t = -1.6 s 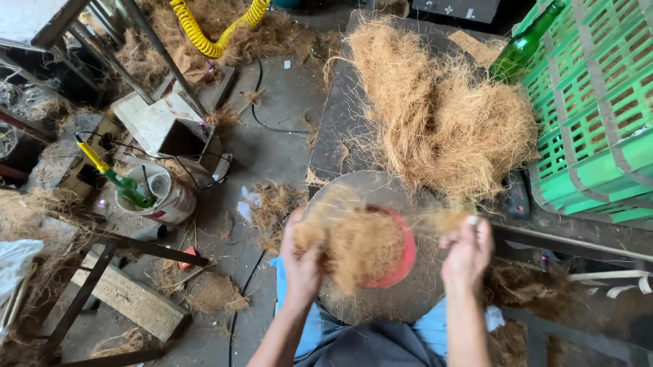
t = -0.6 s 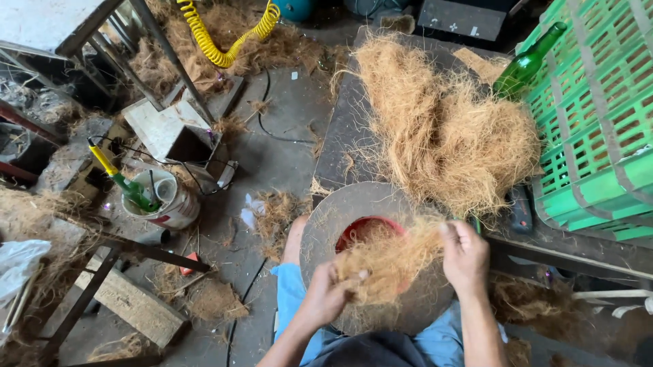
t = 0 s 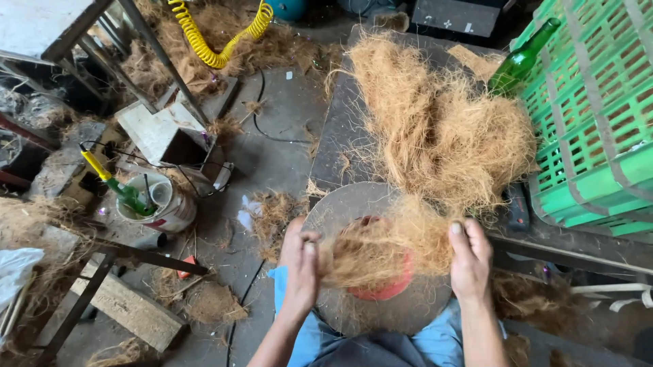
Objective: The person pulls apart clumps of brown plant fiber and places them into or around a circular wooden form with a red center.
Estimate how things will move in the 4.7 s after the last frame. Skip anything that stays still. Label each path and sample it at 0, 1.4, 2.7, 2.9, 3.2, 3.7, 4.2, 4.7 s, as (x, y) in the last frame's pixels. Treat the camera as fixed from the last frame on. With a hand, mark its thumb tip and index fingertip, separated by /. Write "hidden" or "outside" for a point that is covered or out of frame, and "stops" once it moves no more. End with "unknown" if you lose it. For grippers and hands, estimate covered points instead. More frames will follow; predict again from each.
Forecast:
handful of brown coconut fiber: (393, 250) (373, 259) (379, 269) (385, 257) (366, 265) (386, 262) (358, 246) (355, 230)
left hand: (307, 243)/(321, 243) (329, 239)/(326, 242) (369, 261)/(354, 273) (334, 251)/(333, 255) (356, 243)/(355, 252) (382, 261)/(385, 246) (352, 240)/(351, 231) (376, 254)/(368, 256)
right hand: (455, 227)/(450, 238) (417, 241)/(413, 237) (392, 246)/(391, 234) (454, 228)/(460, 221) (371, 279)/(373, 241) (385, 252)/(361, 253) (366, 266)/(365, 234) (375, 232)/(377, 230)

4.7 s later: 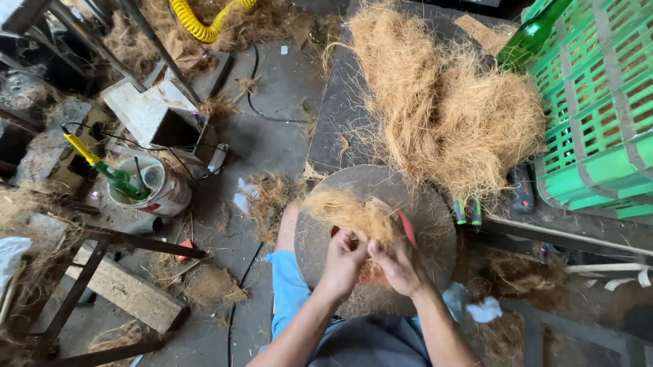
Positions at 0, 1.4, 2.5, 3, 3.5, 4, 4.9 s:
handful of brown coconut fiber: (355, 216) (385, 229) (406, 246) (436, 266) (493, 243) (453, 235) (385, 240)
left hand: (376, 240)/(368, 242) (359, 243)/(359, 233) (323, 201)/(321, 178) (300, 193)/(300, 182) (226, 180)/(198, 168) (397, 257)/(394, 270) (377, 244)/(367, 233)
right hand: (376, 219)/(378, 217) (399, 236)/(405, 216) (407, 258)/(413, 223) (443, 271)/(430, 243) (487, 247)/(479, 233) (449, 227)/(440, 206) (378, 239)/(391, 215)

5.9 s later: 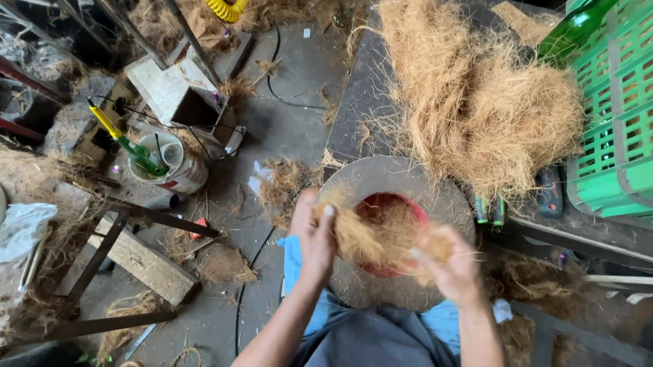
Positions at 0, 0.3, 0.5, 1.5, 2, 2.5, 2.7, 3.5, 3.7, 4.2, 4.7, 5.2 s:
handful of brown coconut fiber: (393, 245) (388, 233) (424, 232) (395, 220) (396, 220) (416, 223) (391, 213) (415, 226) (416, 227) (391, 222) (412, 237) (414, 239)
left hand: (329, 203)/(332, 208) (375, 222)/(375, 223) (340, 206)/(344, 209) (366, 243)/(358, 187) (375, 242)/(359, 187) (362, 230)/(346, 197) (367, 225)/(350, 199) (360, 217)/(356, 215) (373, 226)/(376, 212) (376, 215)/(377, 226) (379, 218)/(376, 208) (337, 193)/(341, 203)
right hand: (413, 249)/(420, 242) (386, 243)/(389, 235) (449, 215)/(450, 209) (430, 214)/(433, 202) (410, 215)/(413, 203) (455, 211)/(457, 204) (399, 226)/(405, 214) (454, 226)/(458, 213) (444, 225)/(445, 210) (391, 233)/(391, 220) (415, 246)/(418, 241) (424, 238)/(428, 219)

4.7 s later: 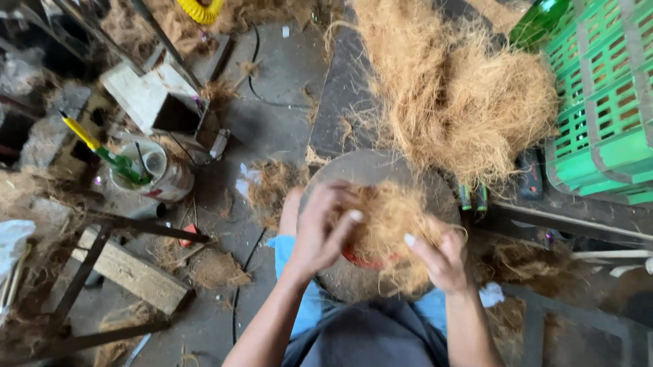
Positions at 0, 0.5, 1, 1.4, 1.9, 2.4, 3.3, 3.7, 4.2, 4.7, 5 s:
handful of brown coconut fiber: (398, 229) (400, 231) (393, 224) (387, 214) (403, 211) (397, 217) (384, 215) (384, 225) (392, 215) (383, 222) (385, 227)
left hand: (362, 212)/(359, 203) (322, 191)/(326, 201) (360, 213)/(353, 205) (320, 193)/(313, 186) (349, 211)/(337, 188) (345, 214)/(341, 205) (347, 215)/(336, 200) (350, 220)/(344, 210) (341, 212)/(331, 200) (370, 234)/(360, 210) (347, 223)/(331, 208)
right hand: (402, 239)/(405, 233) (409, 230)/(412, 211) (432, 207)/(426, 201) (464, 207)/(458, 207) (498, 196)/(495, 193) (478, 197)/(482, 187) (456, 196)/(454, 189) (413, 203)/(408, 202) (457, 198)/(448, 200) (419, 197)/(413, 177) (410, 205)/(412, 195)

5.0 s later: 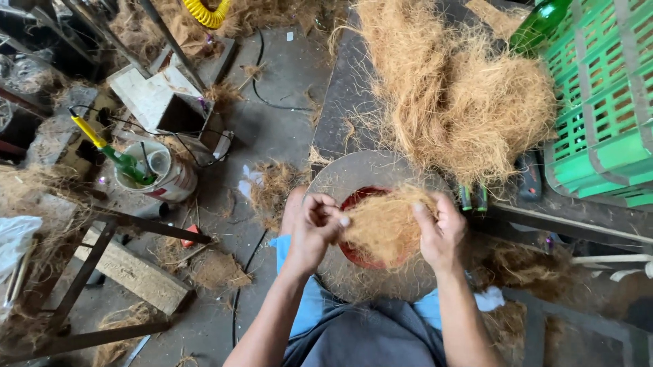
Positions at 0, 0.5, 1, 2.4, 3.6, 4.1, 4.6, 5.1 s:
large pile of brown coconut fiber: (453, 90) (453, 90) (453, 90) (453, 90) (453, 90) (453, 90) (448, 80) (445, 79)
left hand: (349, 219)/(333, 206) (351, 211)/(349, 209) (340, 206)/(342, 218) (333, 203)/(332, 196) (347, 221)/(337, 202) (412, 162)/(396, 139) (388, 136)/(391, 134) (391, 136)/(394, 135)
right hand: (411, 203)/(412, 193) (464, 187)/(449, 191) (419, 197)/(418, 193) (439, 203)/(446, 197) (630, 126)/(639, 113) (441, 152)/(440, 133) (427, 137)/(425, 121) (446, 138)/(449, 96)

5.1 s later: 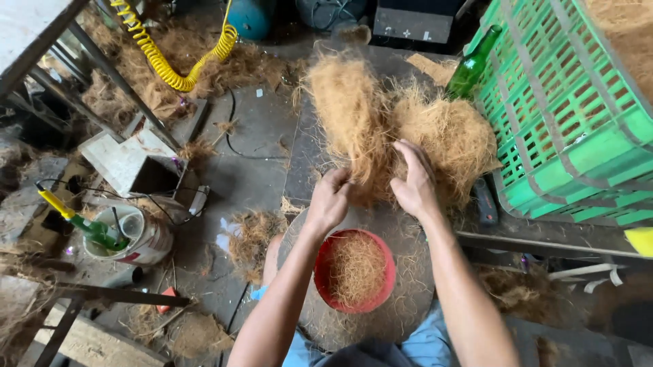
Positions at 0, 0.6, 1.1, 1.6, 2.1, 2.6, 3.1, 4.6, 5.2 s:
large pile of brown coconut fiber: (390, 131) (392, 134) (391, 137) (398, 145) (386, 152) stops
handful of brown coconut fiber: hidden (408, 181) (466, 199) (644, 290) (365, 300) (346, 266) (347, 277) (419, 280) (353, 280)
left hand: (351, 183)/(355, 182) (377, 171)/(392, 141) (386, 159)/(393, 133) (381, 163)/(387, 123) (361, 290)/(358, 272) (335, 263)/(322, 254) (352, 271)/(350, 264) (256, 250)/(251, 240) (336, 274)/(339, 269)
right hand: (401, 180)/(397, 143) (409, 176)/(411, 166) (506, 225)/(517, 218) outside (367, 281)/(375, 259) (359, 268)/(365, 242) (355, 258)/(353, 263) (412, 263)/(410, 256) (371, 264)/(368, 252)

